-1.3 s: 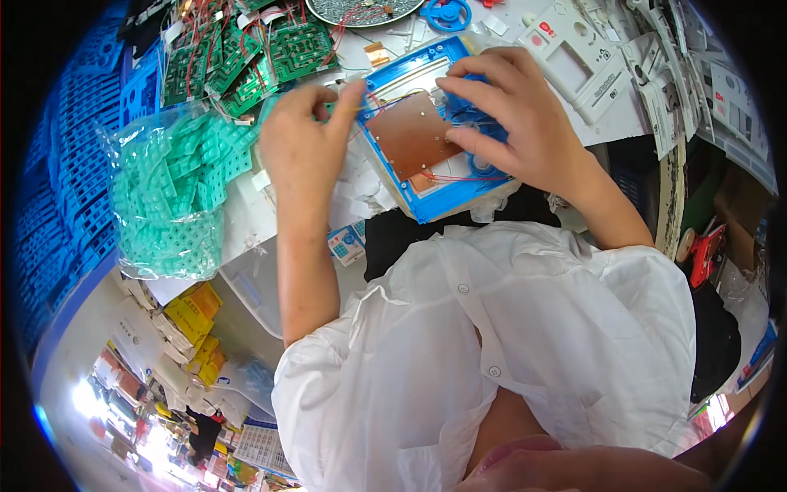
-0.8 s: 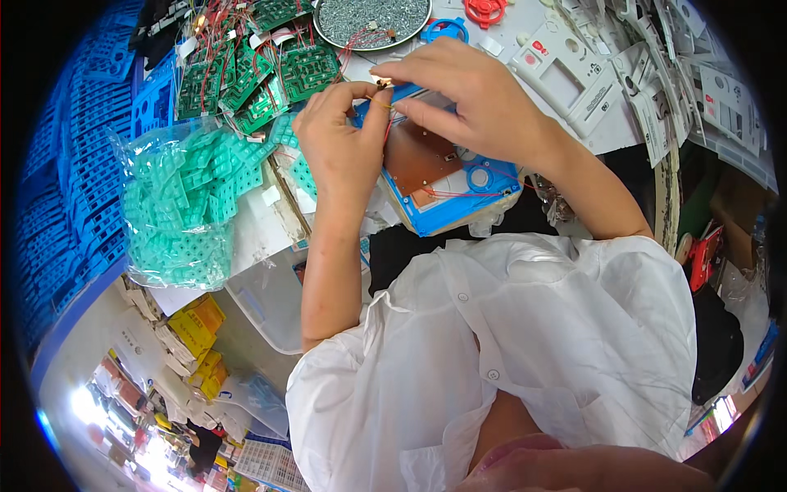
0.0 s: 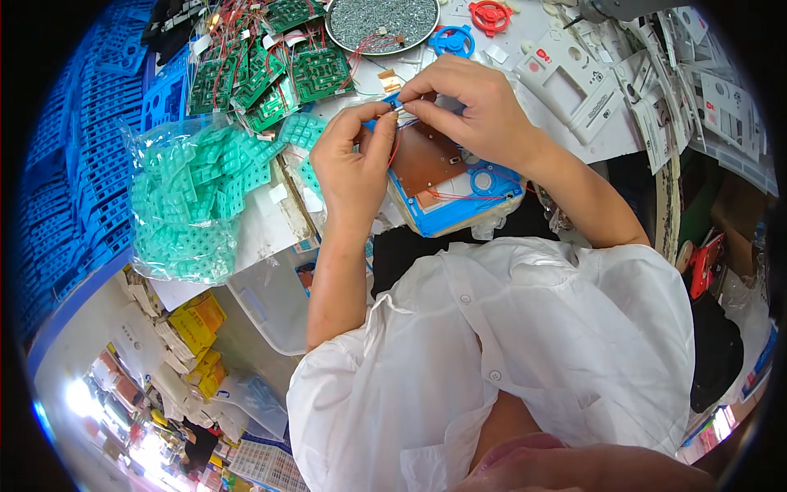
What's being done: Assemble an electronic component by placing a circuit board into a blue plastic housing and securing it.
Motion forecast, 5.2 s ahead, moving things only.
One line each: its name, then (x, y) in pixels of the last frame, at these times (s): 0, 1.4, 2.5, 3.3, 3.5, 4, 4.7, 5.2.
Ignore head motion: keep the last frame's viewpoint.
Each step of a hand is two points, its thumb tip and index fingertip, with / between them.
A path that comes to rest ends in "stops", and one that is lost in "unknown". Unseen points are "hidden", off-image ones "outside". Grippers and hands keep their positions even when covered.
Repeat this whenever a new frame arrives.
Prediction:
black plastic slot module: hidden hidden hidden (447, 132) (451, 125) (436, 159) (424, 135) (410, 146)
small switch with colored wires: (396, 106) hidden (418, 124) (392, 118) (394, 115) (391, 119) (407, 122) (397, 134)
left hand: (390, 120)/(384, 115) (416, 145)/(416, 137) (416, 132)/(413, 129) (389, 127)/(384, 123) (387, 125)/(384, 119) (386, 131)/(383, 125) (386, 130)/(387, 122) (386, 147)/(384, 138)
right hand: (415, 110)/(405, 96) (438, 144)/(412, 114) unknown

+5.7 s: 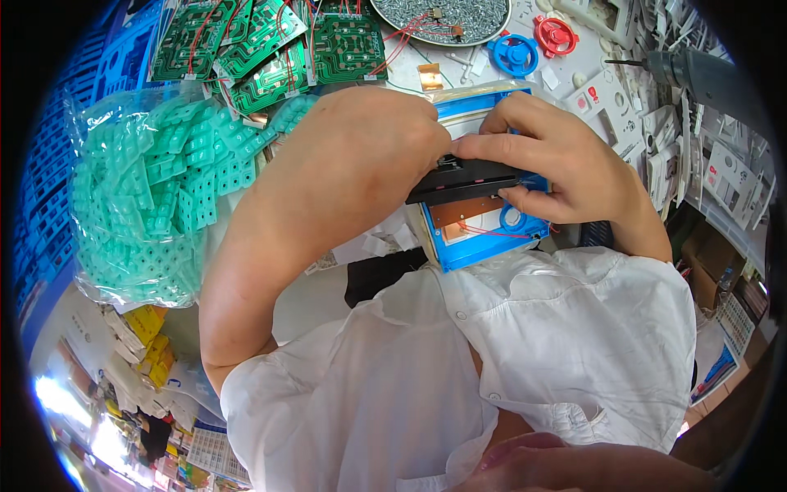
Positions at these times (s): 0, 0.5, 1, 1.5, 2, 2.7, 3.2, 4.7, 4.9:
black plastic slot module: (462, 180) (457, 195) (448, 201) (441, 203) (446, 206) (464, 198) (464, 198) (458, 194) (456, 195)
gray electric screwdriver: (711, 77) (711, 77) (711, 77) (711, 77) (711, 77) (711, 77) (647, 65) (683, 266) (678, 261)
small switch with colored wires: (448, 161) (446, 170) hidden hidden hidden (447, 179) stops
left hand: (421, 162)/(415, 155) (424, 188)/(421, 181) (424, 181)/(419, 172) (429, 173)/(418, 173) (434, 174)/(420, 176) outside (490, 61)/(482, 52) (440, 222)/(426, 183) (441, 222)/(428, 184)
right hand: (512, 187)/(470, 155) (500, 197)/(475, 179) (490, 208)/(485, 175) (486, 212)/(483, 172) (490, 219)/(490, 193) (539, 201)/(517, 160) unknown

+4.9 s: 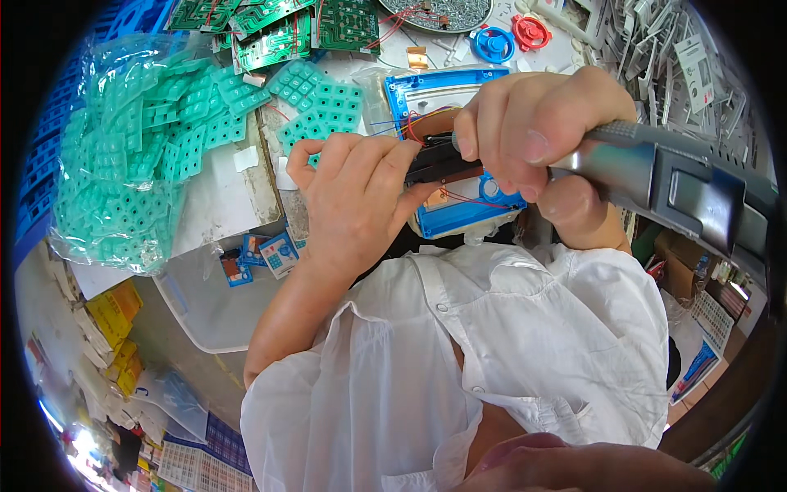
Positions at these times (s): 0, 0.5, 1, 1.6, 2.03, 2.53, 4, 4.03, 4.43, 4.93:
black plastic slot module: (438, 161) (432, 162) (449, 147) (463, 97) (459, 88) (460, 97) (505, 88) (505, 88) (505, 88) (526, 86)
gray electric screwdriver: (654, 170) (627, 180) (689, 94) (646, 74) (618, 65) (590, 58) (595, 36) (594, 36) (595, 41) (693, 131)
left hand: (422, 191)/(412, 145) (418, 189)/(414, 149) (419, 171)/(412, 135) (408, 145)/(392, 98) (428, 161)/(422, 100) (423, 154)/(424, 96) outside outside outside (490, 123)/(488, 118)
right hand: (584, 259)/(549, 157) (479, 262)/(489, 167) unknown

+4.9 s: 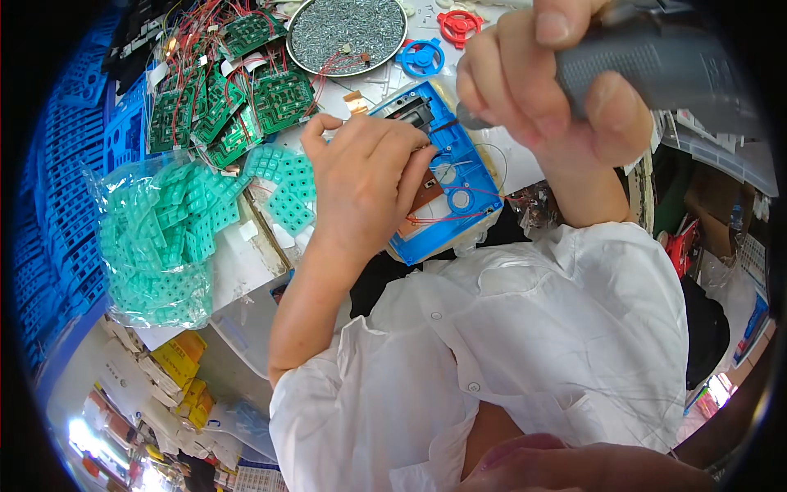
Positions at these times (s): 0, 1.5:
black plastic slot module: (411, 118) (395, 125)
gray electric screwdriver: (646, 71) outside
left hand: (428, 147)/(419, 147) (417, 139)/(390, 96)
right hand: (676, 113)/(571, 14) (413, 21)/(387, 3)

